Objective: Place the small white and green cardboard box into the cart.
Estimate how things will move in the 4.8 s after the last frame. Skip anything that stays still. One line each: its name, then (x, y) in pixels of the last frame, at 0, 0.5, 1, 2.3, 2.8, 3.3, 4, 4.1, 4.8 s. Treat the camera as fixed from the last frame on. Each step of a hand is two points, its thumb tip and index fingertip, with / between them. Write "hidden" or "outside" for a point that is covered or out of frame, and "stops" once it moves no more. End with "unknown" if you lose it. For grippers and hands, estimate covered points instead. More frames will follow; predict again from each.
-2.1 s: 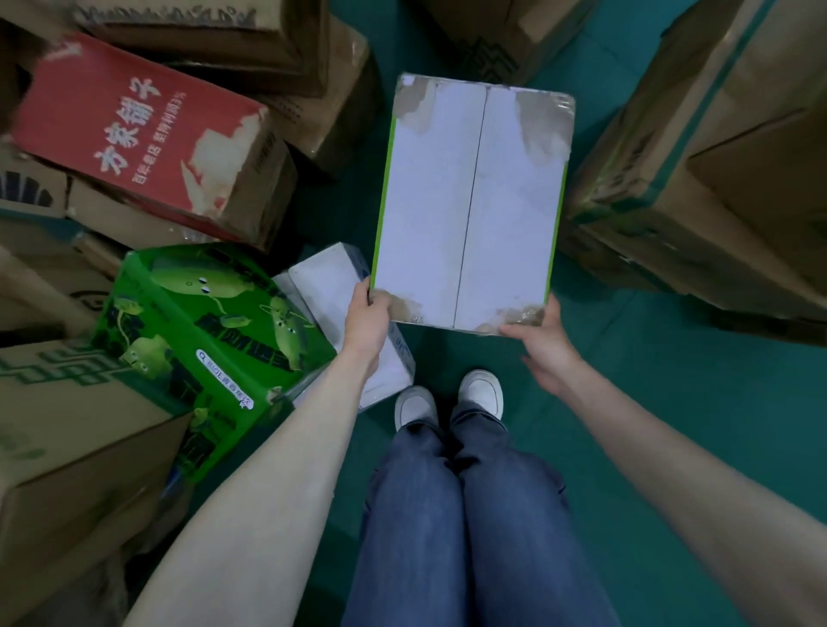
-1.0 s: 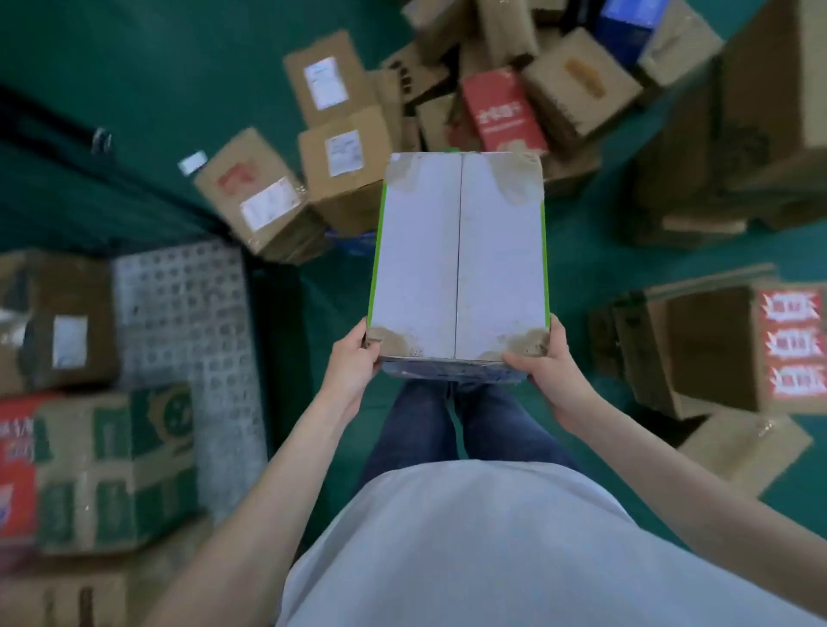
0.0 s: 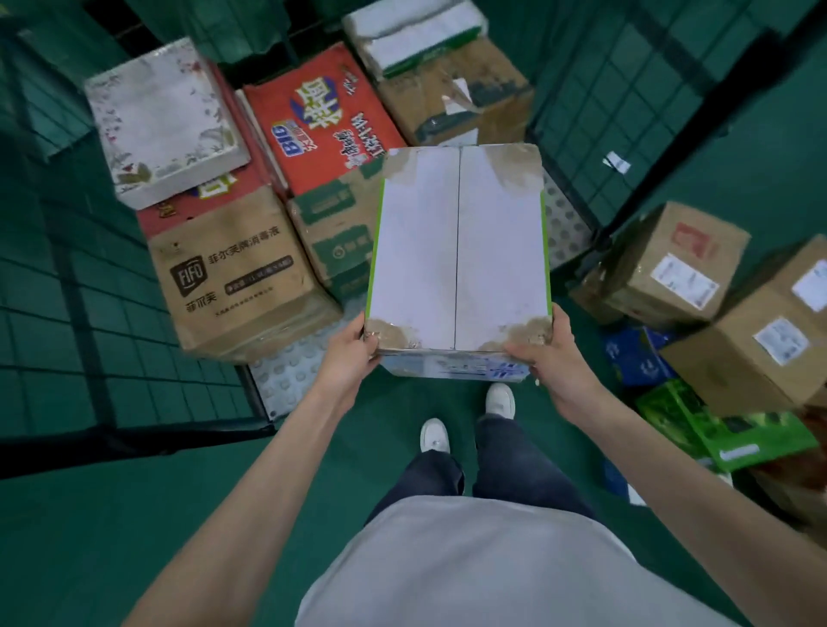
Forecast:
white and green cardboard box: (459, 256) (406, 173) (391, 165) (462, 163) (504, 164) (478, 200) (475, 187) (474, 187) (489, 173)
left hand: (373, 340)/(382, 309) (354, 226)/(355, 198) (292, 179)/(303, 154) (413, 142)/(394, 146) (465, 127)/(453, 136) (437, 178)/(426, 185) (435, 175)/(425, 163) (435, 174)/(426, 163) (471, 158)/(482, 158)
right hand: (503, 345)/(530, 296) (467, 203)/(480, 171) (431, 213)/(417, 211) (523, 92)/(550, 85) (570, 107)/(595, 103) (543, 152)/(555, 139) (544, 150)/(549, 130) (545, 150)/(550, 131) (553, 144)/(554, 134)

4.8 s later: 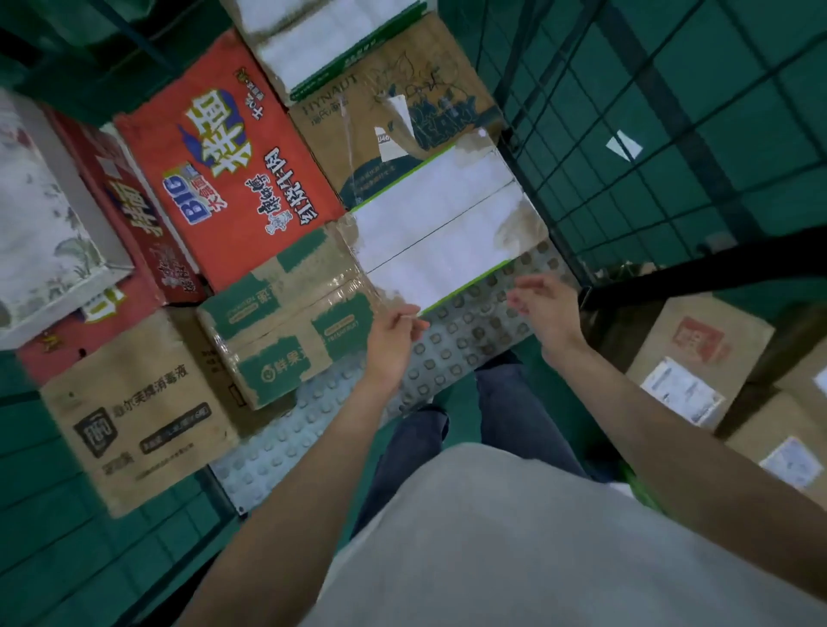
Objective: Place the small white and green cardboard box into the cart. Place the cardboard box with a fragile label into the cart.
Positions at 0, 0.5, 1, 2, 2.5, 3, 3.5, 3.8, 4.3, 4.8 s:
cardboard box with red fragile labels: hidden hidden outside outside outside outside outside outside outside (618, 535)
left hand: (401, 321)/(417, 315) (439, 381)/(458, 389) (572, 520)/(585, 543) outside outside outside outside outside outside outside
right hand: (515, 295)/(515, 288) (557, 465)/(558, 459) outside outside outside outside outside outside outside outside

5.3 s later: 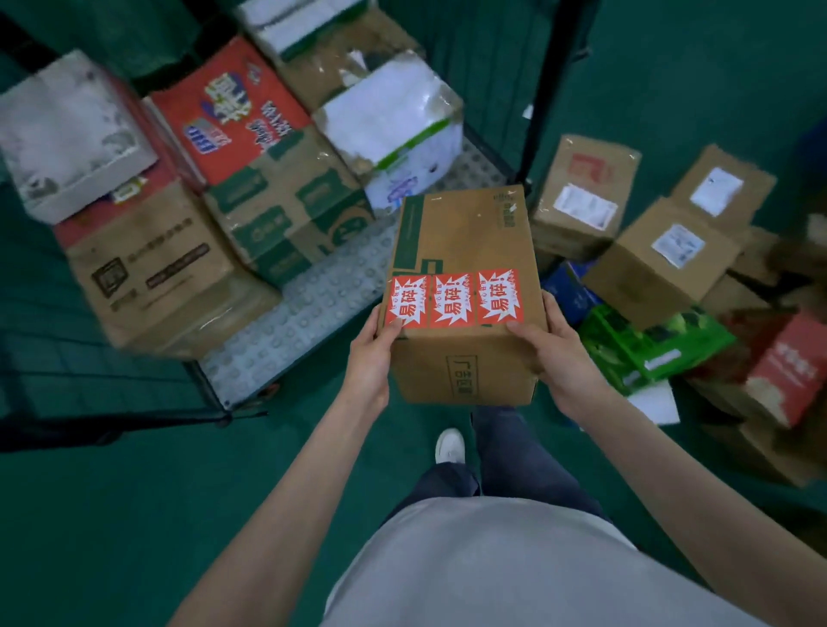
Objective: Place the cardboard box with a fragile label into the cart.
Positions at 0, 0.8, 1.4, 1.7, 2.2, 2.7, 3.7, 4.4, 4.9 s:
cardboard box with red fragile labels: (463, 282) (291, 129) (159, 72) (156, 54) (135, 15) (168, 65) (122, 16) (106, 12) (129, 13)
left hand: (401, 320)/(404, 300) (275, 200)/(266, 185) (149, 139)/(145, 132) (144, 115)/(140, 114) (140, 83)/(132, 82) (180, 136)/(168, 134) (150, 93)/(139, 84) (139, 104)/(133, 96) (158, 108)/(150, 106)
right hand: (508, 317)/(521, 290) (349, 137)/(341, 110) (219, 93)/(220, 71) (212, 76)/(225, 63) (206, 54)/(211, 39) (242, 109)/(244, 91) (211, 65)/(200, 59) (198, 67)/(178, 52) (215, 72)/(210, 59)

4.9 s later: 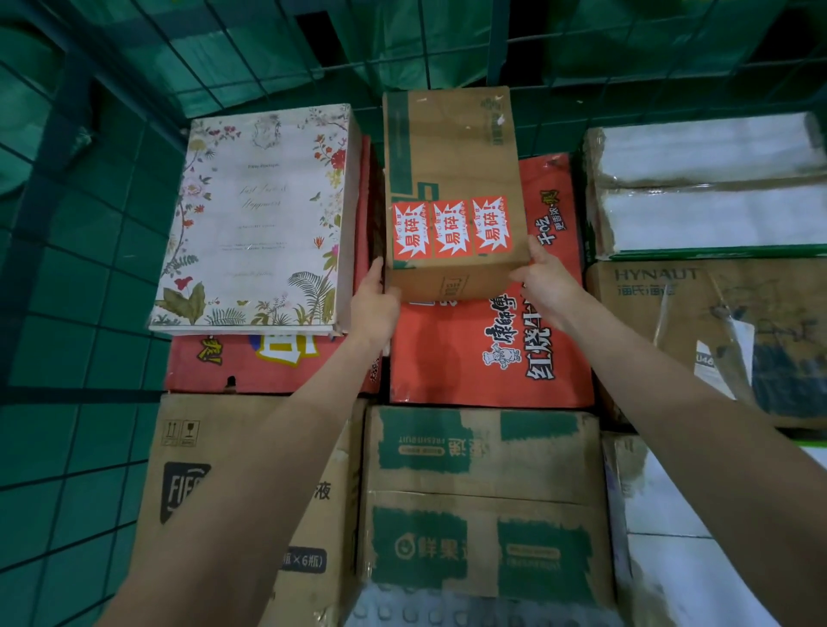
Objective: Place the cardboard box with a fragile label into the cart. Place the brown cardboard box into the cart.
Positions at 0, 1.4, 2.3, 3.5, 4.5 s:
left hand: (393, 295)/(385, 264) outside unknown
right hand: (513, 283)/(516, 242) outside unknown

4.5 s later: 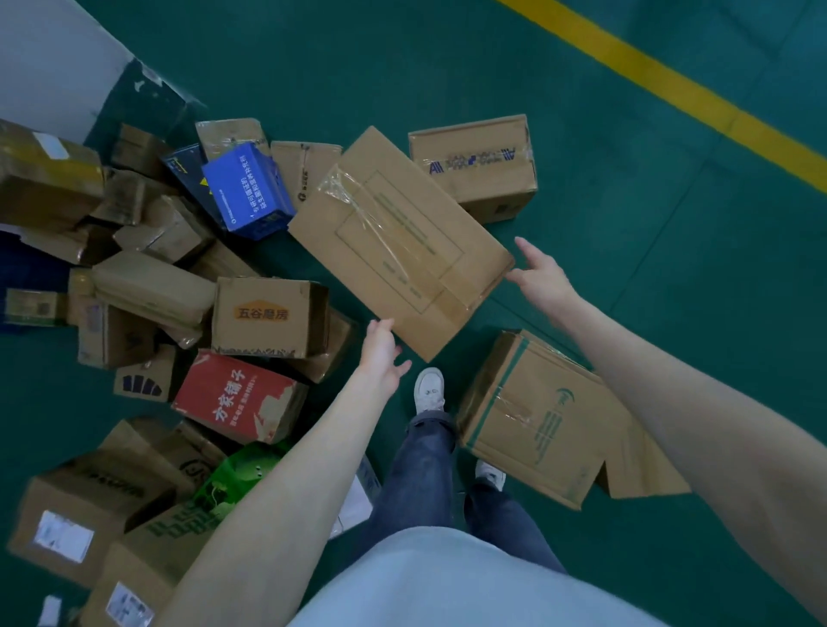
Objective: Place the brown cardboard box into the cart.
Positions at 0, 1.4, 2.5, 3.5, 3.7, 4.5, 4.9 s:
brown taped cardboard box: (401, 242) (320, 625) outside outside outside outside outside
left hand: (392, 323)/(380, 321) outside outside outside outside outside outside
right hand: (510, 273)/(517, 239) outside outside outside outside outside outside

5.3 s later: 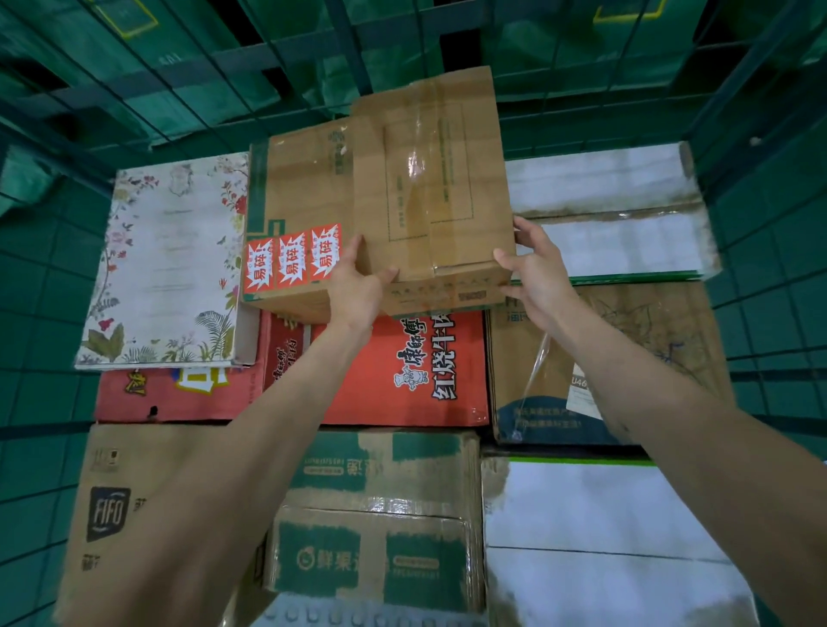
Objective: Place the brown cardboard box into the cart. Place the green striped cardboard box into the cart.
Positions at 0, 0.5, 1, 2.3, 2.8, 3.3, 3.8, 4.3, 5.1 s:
brown taped cardboard box: (430, 185) (453, 177) (463, 175) (436, 190) (442, 181) (442, 181) (442, 181) (442, 181) hidden
left hand: (397, 271)/(357, 239) (405, 269)/(379, 225) (424, 259)/(406, 212) (374, 294)/(369, 247) (380, 376)/(390, 356) outside outside outside unknown
right hand: (496, 254)/(505, 219) (525, 257)/(530, 221) (544, 257)/(542, 222) (486, 272)/(508, 232) (501, 358)/(491, 342) outside outside unknown

